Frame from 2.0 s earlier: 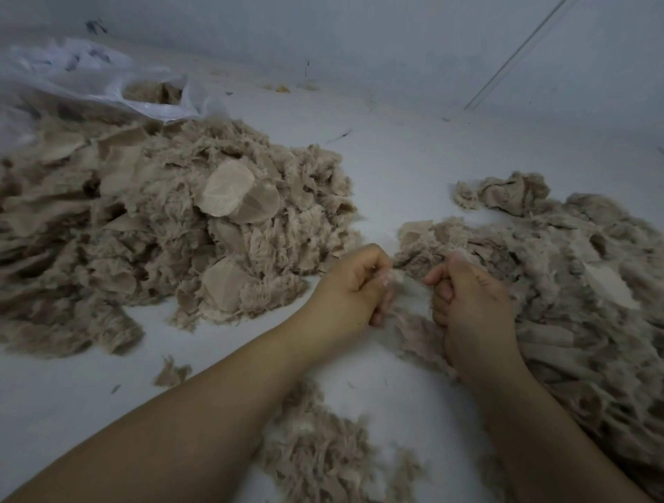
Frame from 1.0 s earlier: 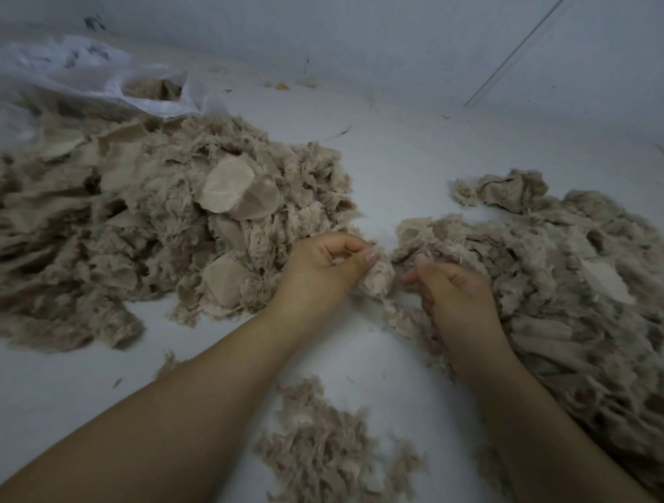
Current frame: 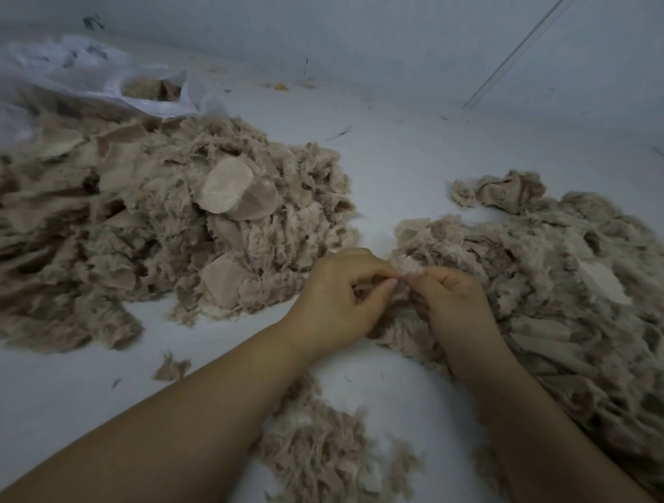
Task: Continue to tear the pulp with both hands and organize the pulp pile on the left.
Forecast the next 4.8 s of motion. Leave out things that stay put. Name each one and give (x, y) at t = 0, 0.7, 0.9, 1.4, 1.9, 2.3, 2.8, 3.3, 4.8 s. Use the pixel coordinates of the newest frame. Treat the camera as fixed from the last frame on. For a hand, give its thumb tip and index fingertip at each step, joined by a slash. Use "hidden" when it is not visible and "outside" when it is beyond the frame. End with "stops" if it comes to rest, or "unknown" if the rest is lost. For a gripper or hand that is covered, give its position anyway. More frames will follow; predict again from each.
beige pulp piece with a round flat flake: (406, 270) (387, 276) (383, 278) (354, 252) (354, 262) (386, 280) (384, 292) (371, 292) (418, 266)
left hand: (390, 276)/(396, 273) (352, 240)/(357, 267) (362, 246)/(373, 271) (337, 225)/(335, 251) (370, 249)/(361, 262) (394, 262)/(386, 286) (397, 246)/(380, 282) (389, 234)/(381, 283) (368, 356)/(359, 366)
right hand: (406, 269)/(414, 300) (413, 278)/(424, 312) (397, 267)/(392, 294) (413, 279)/(430, 297) (407, 267)/(420, 271) (399, 256)/(388, 285) (395, 270)/(389, 289) (384, 281)/(381, 296) (409, 267)/(417, 295)

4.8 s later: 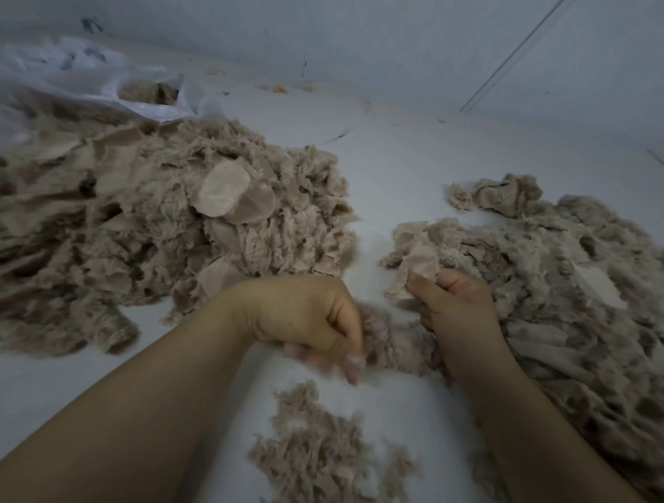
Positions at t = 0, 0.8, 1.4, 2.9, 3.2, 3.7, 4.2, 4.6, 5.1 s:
beige pulp piece with a round flat flake: (415, 270) (391, 288) (399, 281) (372, 268) (397, 281) (390, 282) (393, 279) (286, 165) hidden
beige pulp flake: hidden hidden hidden (400, 349) (400, 349) (400, 349) (400, 349) (400, 349) (375, 280)
left hand: (364, 360)/(356, 370) (374, 272)/(371, 292) (360, 260)/(354, 273) (365, 255)/(352, 258) (391, 294)/(378, 297) (382, 259)/(362, 257) (379, 256)/(372, 288) (386, 285)/(382, 273) (358, 255)/(355, 265)
right hand: (406, 270)/(413, 299) (379, 292)/(400, 310) (391, 284)/(414, 317) (398, 267)/(391, 304) (398, 265)/(410, 315) (393, 279)/(406, 310) (399, 274)/(401, 308) (416, 258)/(397, 289) (420, 257)/(403, 289)

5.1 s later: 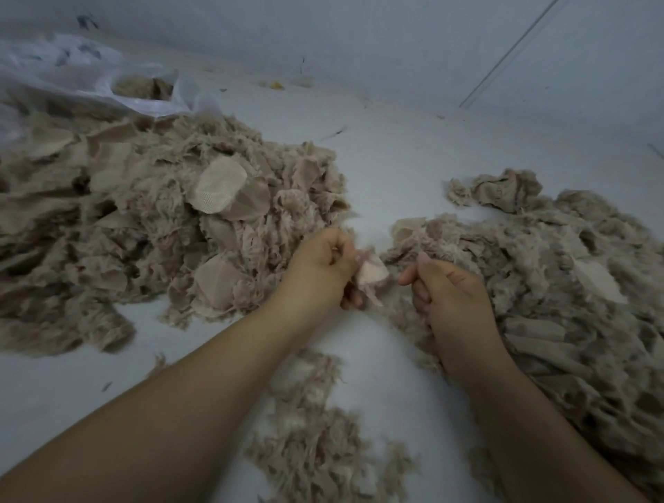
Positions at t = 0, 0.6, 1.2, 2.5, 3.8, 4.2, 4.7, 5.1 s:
beige pulp flake: (373, 276) (379, 261) (387, 271) (301, 167) hidden hidden hidden hidden
ragged beige pulp strip: hidden hidden (398, 349) (398, 349) (395, 272) (392, 271) (383, 274) (385, 268)
left hand: (356, 251)/(353, 261) (366, 245)/(374, 255) (370, 253)/(380, 271) (334, 219)/(300, 177) (390, 279)/(394, 268) (380, 267)/(391, 278) (366, 241)/(373, 265) (369, 257)/(373, 276)
right hand: (419, 252)/(402, 285) (379, 275)/(375, 307) (387, 274)/(383, 287) (419, 254)/(398, 272) (398, 278)/(399, 298) (390, 269)/(397, 303) (391, 272)/(404, 310) (396, 264)/(412, 304)

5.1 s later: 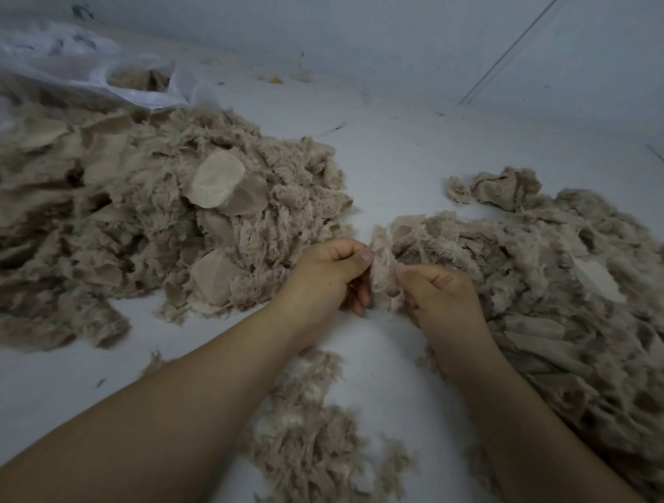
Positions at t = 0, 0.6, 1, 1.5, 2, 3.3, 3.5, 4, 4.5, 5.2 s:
ragged beige pulp strip: (384, 265) (395, 272) (388, 264) (400, 263) (420, 265) hidden hidden hidden hidden hidden
small crumpled pulp piece: hidden hidden hidden hidden hidden (402, 256) (416, 262) (418, 270) (388, 294) (373, 284)
left hand: (368, 254)/(372, 273) (395, 285)/(387, 268) (365, 260)/(370, 262) (388, 273)/(379, 277) (373, 338)/(365, 330) (383, 275)/(407, 258) (388, 282)/(404, 258) (390, 296)/(410, 279) (376, 293)/(377, 286) (348, 270)/(352, 261)
right hand: (395, 262)/(411, 301) (394, 261)/(389, 280) (401, 258)/(401, 278) (400, 268)/(414, 292) (424, 270)/(441, 291) (415, 261)/(418, 229) (429, 274)/(438, 243) (432, 287)/(443, 252) (395, 289)/(384, 278) (378, 300)/(382, 267)

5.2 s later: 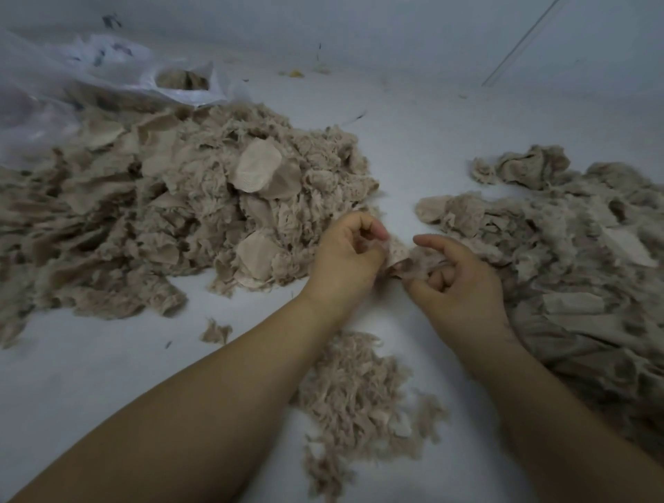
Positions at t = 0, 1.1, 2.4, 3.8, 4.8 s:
small crumpled pulp piece: (403, 259) (387, 269) (356, 217) (383, 265) (414, 266)
left hand: (378, 247)/(383, 238) (374, 255)/(378, 263) (337, 226)/(348, 223) (382, 226)/(384, 257) (414, 276)/(401, 264)
right hand: (408, 274)/(411, 243) (392, 274)/(385, 278) (416, 250)/(402, 265) (399, 256)/(400, 270) (427, 248)/(414, 243)

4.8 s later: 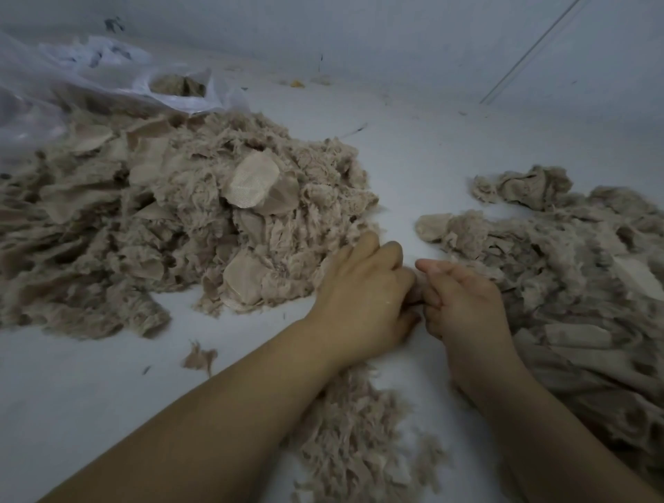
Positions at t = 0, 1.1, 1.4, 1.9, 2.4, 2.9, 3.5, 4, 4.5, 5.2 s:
small crumpled pulp piece: (415, 288) (397, 274) (392, 277) hidden hidden hidden hidden hidden hidden hidden
beige pulp clump: (456, 233) (456, 233) (456, 233) (456, 233) (467, 236) (471, 240) (417, 281) (412, 282) (403, 282) (404, 280)
left hand: (415, 300)/(401, 286) (376, 259)/(373, 265) (376, 257)/(373, 272) (344, 250)/(339, 257) (427, 263)/(461, 218) (451, 272)/(459, 273) (383, 302)/(410, 254) (384, 299)/(408, 292) (370, 287)/(385, 286) (378, 268)/(383, 258)
right hand: (429, 270)/(416, 264) (424, 257)/(430, 304) (403, 267)/(412, 308) (423, 271)/(410, 270) (459, 259)/(465, 279) (462, 261)/(456, 261) (422, 272)/(411, 291) (405, 285)/(393, 262) (399, 290)/(397, 290) (417, 290)/(415, 308)

